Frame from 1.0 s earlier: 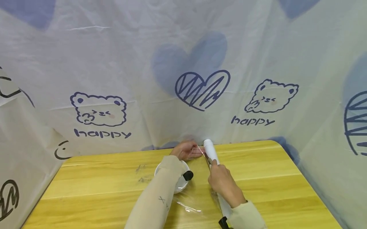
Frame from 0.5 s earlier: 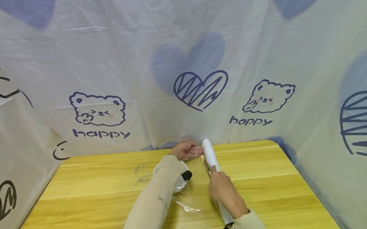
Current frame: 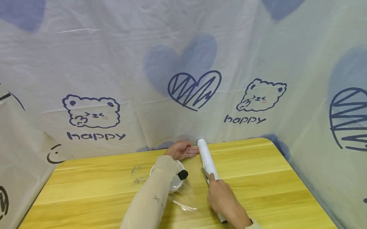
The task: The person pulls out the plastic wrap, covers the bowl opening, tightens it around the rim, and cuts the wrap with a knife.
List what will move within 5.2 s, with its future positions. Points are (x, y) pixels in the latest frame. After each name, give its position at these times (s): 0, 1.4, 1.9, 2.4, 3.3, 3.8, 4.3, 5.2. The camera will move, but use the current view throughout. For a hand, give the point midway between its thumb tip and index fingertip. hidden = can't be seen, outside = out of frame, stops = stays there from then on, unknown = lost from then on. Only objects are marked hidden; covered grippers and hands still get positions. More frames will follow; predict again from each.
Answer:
grey and white utility knife: (207, 179) (216, 214) hidden hidden (253, 174) (251, 171) (248, 169) (247, 172)
clear plastic wrap sheet: (186, 183) (186, 183) (186, 184) (187, 183) (175, 178) stops
left hand: (192, 143) (192, 144) (191, 143) (190, 142) (150, 165) (158, 177) stops
right hand: (209, 177) (213, 218) unknown

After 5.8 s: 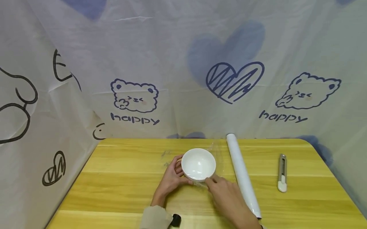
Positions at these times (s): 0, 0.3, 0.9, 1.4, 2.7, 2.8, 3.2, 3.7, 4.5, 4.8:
white bowl: (198, 165) (198, 165) (198, 165) (195, 163) (199, 164) (200, 165) (199, 165) (198, 164) (201, 166) (207, 166)
clear plastic wrap sheet: (200, 167) (200, 167) (200, 167) (198, 168) (201, 169) (201, 169) (201, 167) (200, 166) (203, 168) (208, 169)
right hand: (206, 184) (209, 185) (202, 186) (213, 175) (204, 186) (204, 187) (199, 187) unknown

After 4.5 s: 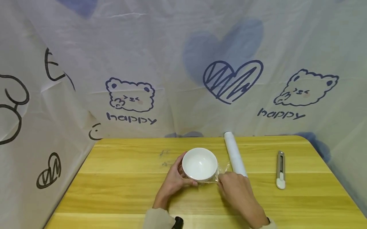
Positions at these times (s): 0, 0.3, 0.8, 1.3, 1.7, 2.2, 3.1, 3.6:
right hand: (217, 181) (211, 186) (204, 187) (214, 183) (220, 190) (213, 181) (211, 172) (212, 168)

